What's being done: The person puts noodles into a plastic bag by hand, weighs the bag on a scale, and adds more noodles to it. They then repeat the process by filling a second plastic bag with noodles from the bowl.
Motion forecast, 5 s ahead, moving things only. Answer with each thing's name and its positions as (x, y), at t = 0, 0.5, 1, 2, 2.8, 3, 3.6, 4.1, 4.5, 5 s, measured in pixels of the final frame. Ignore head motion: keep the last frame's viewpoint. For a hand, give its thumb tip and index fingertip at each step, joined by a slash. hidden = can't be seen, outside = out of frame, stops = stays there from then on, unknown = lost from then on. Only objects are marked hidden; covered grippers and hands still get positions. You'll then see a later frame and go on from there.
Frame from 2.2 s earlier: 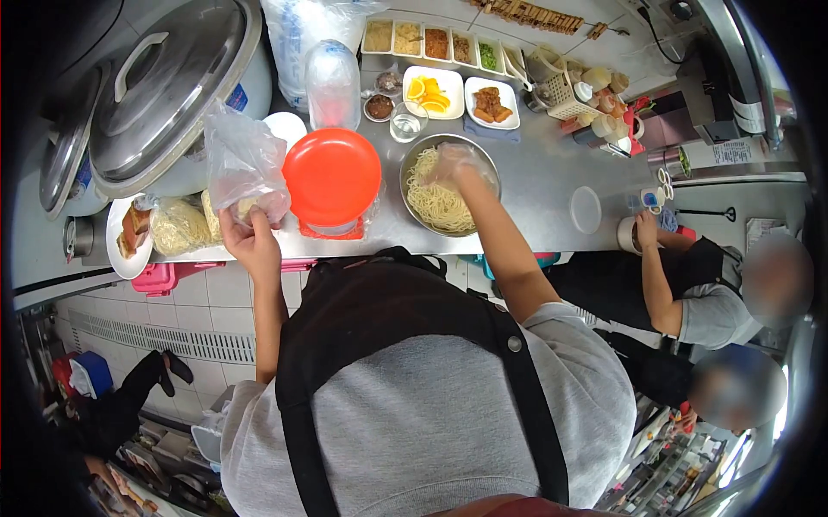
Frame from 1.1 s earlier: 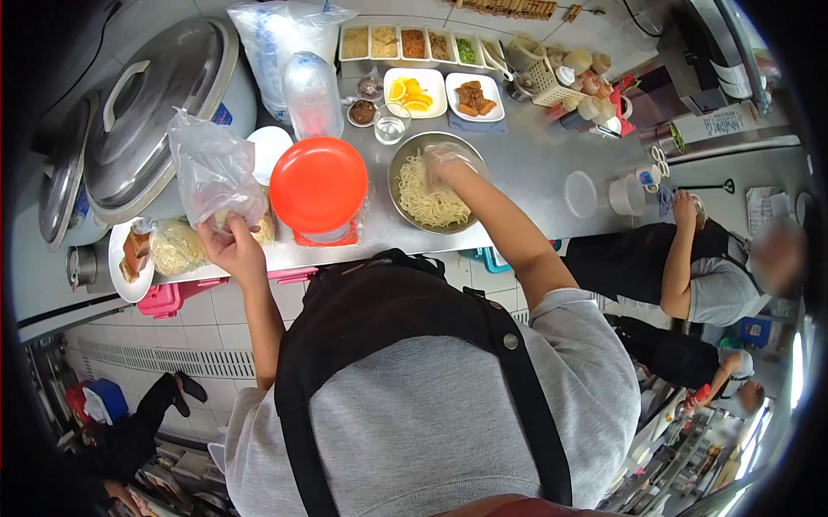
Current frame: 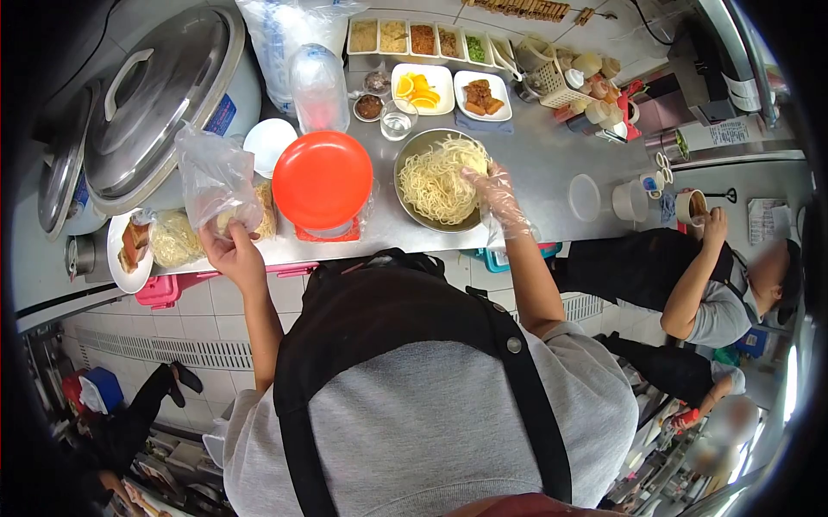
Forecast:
clear plastic bag: (217, 181) (214, 190) (217, 187) (230, 177) stops
left hand: (233, 220)/(209, 205) (229, 227)/(212, 216) (231, 223)/(215, 212) (239, 214)/(223, 200) (240, 218)/(226, 206) (241, 217)/(225, 205) (239, 220)/(225, 207) (238, 220)/(221, 210) (244, 216)/(230, 204) (242, 218)/(226, 205)
right hand: (459, 173)/(462, 167) (454, 173)/(459, 159) (459, 171)/(469, 154) (455, 183)/(457, 179) (438, 203)/(442, 178) (446, 187)/(454, 168) (454, 189)/(463, 170) (465, 181)/(467, 161) (469, 163)/(471, 161) (468, 169)/(468, 159)

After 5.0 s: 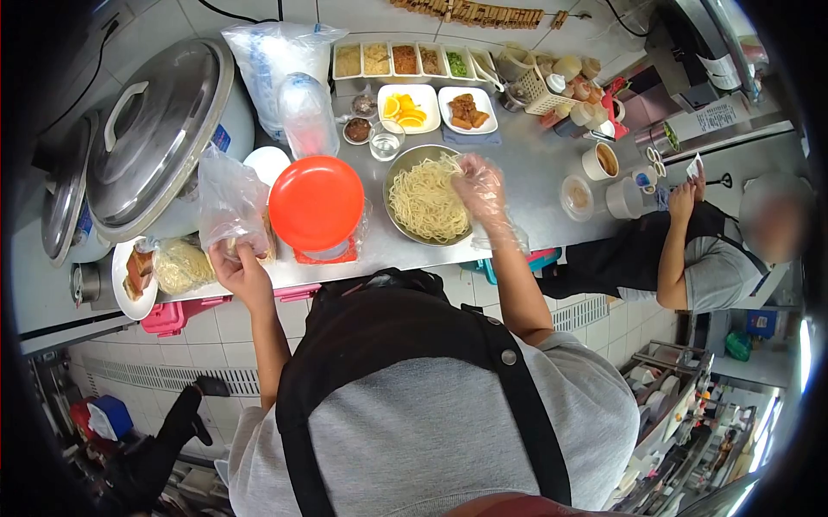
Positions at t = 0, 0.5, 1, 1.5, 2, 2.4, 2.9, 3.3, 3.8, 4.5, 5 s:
clear plastic bag: (233, 202) (236, 208) (232, 210) (244, 197) (245, 183) (245, 189) (236, 198) (239, 195) (244, 196) (238, 207) (224, 217)
left hand: (241, 241)/(225, 229) (241, 246)/(228, 235) (240, 244)/(225, 235) (251, 231)/(239, 222) (251, 223)/(237, 210) (249, 226)/(236, 215) (243, 234)/(229, 223) (243, 234)/(230, 222) (250, 232)/(238, 220) (245, 242)/(231, 233) (233, 252)/(217, 243)
right hand: (455, 182)/(454, 172) (444, 204)/(451, 187) (463, 187)/(468, 167) (461, 195)/(463, 177) (449, 200)/(457, 196) (448, 197)/(460, 194) (452, 172)/(458, 169) (449, 162)/(458, 154) (437, 206)/(448, 184) (447, 186)/(449, 184) (483, 165)/(486, 152)

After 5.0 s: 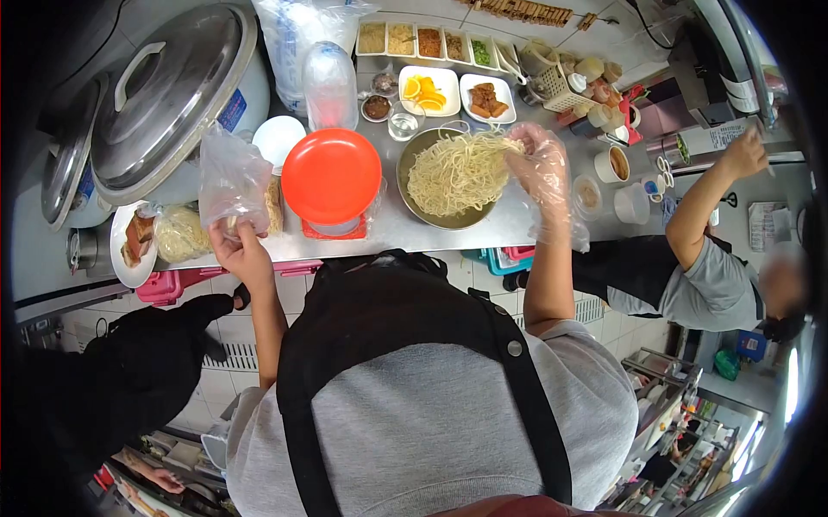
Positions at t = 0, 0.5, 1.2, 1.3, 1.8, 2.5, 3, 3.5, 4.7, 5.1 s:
clear plastic bag: (235, 182) (257, 166) (265, 154) (266, 155) (362, 133) (396, 129) (287, 149) (295, 150) (292, 156) (303, 152)
bunch of yellow noodles: (458, 172) (446, 179) (462, 172) (459, 176) (455, 173) (457, 174) (450, 172) (438, 175) (454, 177) (445, 176)
left hand: (242, 219)/(226, 210) (258, 205)/(244, 190) (267, 195)/(253, 178) (268, 196)/(254, 180) (338, 174)/(330, 144) (367, 165)/(365, 141) (282, 191)/(269, 169) (288, 193)/(274, 173) (285, 201)/(272, 178) (294, 196)/(281, 175)
right hand: (506, 154)/(511, 141) (472, 173)/(479, 153) (490, 150)/(497, 129) (493, 150)/(498, 130) (450, 192)/(462, 169) (458, 187)/(465, 173) (467, 174)/(465, 150) (441, 187)/(452, 158) (485, 156)/(490, 150) (464, 168)/(461, 153)

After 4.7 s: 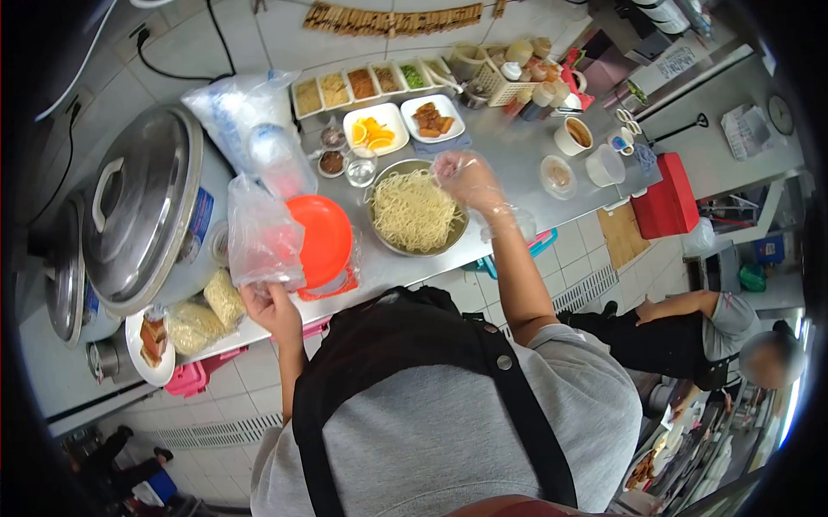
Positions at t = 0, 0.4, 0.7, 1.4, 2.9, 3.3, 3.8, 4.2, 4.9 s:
clear plastic bag: (264, 238) (272, 232) (268, 228) (293, 205) (314, 183) (298, 200) (291, 204) (293, 204) (298, 211)
bunch of yellow noodles: (415, 209) (408, 210) (431, 203) (415, 205) (417, 200) (428, 194) (406, 207) (427, 193) (404, 217)
left hand: (270, 279)/(253, 263) (276, 273)/(260, 257) (275, 270)/(257, 254) (294, 256)/(280, 237) (311, 228)/(294, 208) (295, 243)/(282, 225) (291, 248)/(276, 227) (292, 251)/(278, 231) (297, 260)/(286, 240)
right hand: (437, 179)/(440, 172) (423, 197)/(418, 183) (386, 203)/(384, 189) (430, 204)/(429, 196) (424, 211)/(425, 199) (465, 168)/(448, 149) (417, 221)/(422, 190) (454, 174)/(451, 140) (411, 230)/(411, 192)

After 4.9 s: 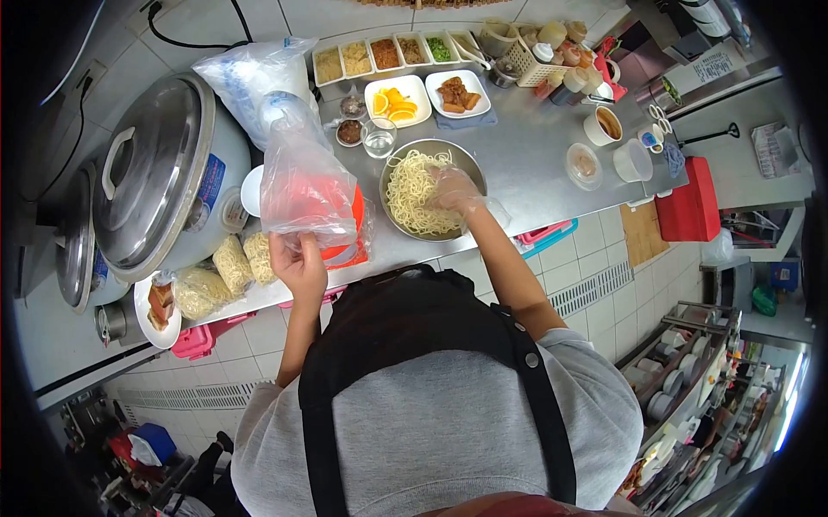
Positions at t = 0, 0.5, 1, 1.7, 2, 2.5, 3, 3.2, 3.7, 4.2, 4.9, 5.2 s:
clear plastic bag: (307, 182) (306, 177) (419, 106) (461, 165) (425, 173) (423, 160) (400, 147) (392, 148) (417, 179) (440, 132) (411, 175) (409, 180)
bunch of yellow noodles: (420, 193) (425, 197) (425, 199) (440, 193) (426, 197) (434, 200) (421, 198) (420, 197) (448, 180) (472, 144) (440, 176) (434, 180)
left hand: (303, 232)/(292, 212) (304, 225)/(293, 204) (397, 137)/(400, 106) (439, 214)/(457, 167) (446, 205)/(445, 160) (446, 178)/(438, 128) (420, 156)/(404, 108) (413, 158)/(394, 114) (430, 189)/(417, 140) (451, 157)/(437, 77) (417, 182)/(405, 123) (408, 191)/(395, 140)
right hand: (427, 207)/(430, 168) (442, 198)/(437, 152) (449, 199)/(438, 171) (477, 166)/(458, 165) (475, 151)/(438, 159) (423, 215)/(447, 164) (426, 180)/(435, 169) (424, 184)/(427, 167) (468, 165)/(464, 144) (512, 116)/(497, 77) (465, 145)/(451, 124) (441, 157)/(436, 132)

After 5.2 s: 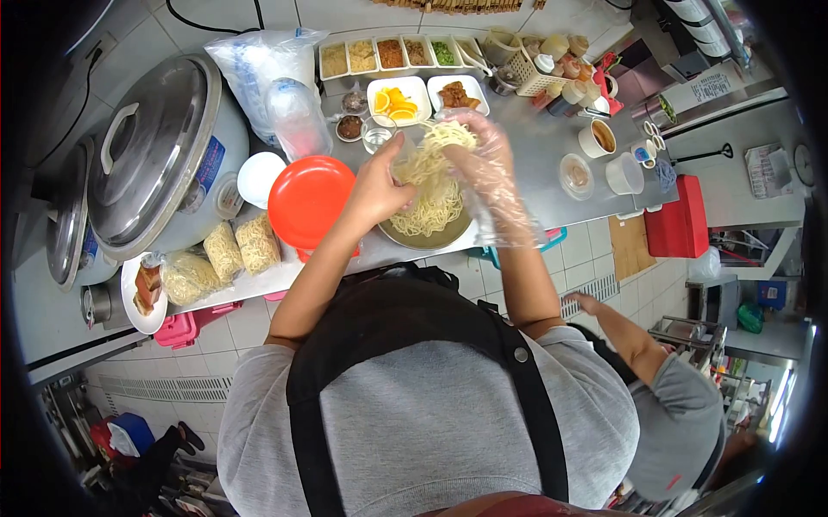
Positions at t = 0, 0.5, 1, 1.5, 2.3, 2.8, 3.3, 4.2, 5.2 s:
clear plastic bag: (408, 174) (397, 195) (402, 190) (421, 146) (438, 130) (442, 161) (419, 180) (402, 175) (363, 165)
bunch of yellow noodles: (433, 174) (428, 183) (407, 190) (423, 149) (449, 131) (446, 160) (432, 166) (404, 178) (365, 167)
left hand: (406, 186)/(397, 135) (394, 213)/(407, 170) (396, 205)/(389, 160) (409, 161)/(417, 99) (430, 136)/(438, 67) (429, 180)/(437, 126) (414, 196)/(424, 147) (396, 191)/(395, 145) (334, 185)/(340, 120)
right hand: (442, 153)/(439, 129) (389, 205)/(380, 195) (426, 191)/(414, 135) (413, 200)/(418, 160) (415, 195)/(427, 150) (469, 155)/(451, 142) (429, 198)/(423, 194) (420, 153)/(407, 137) (361, 122)/(367, 97)

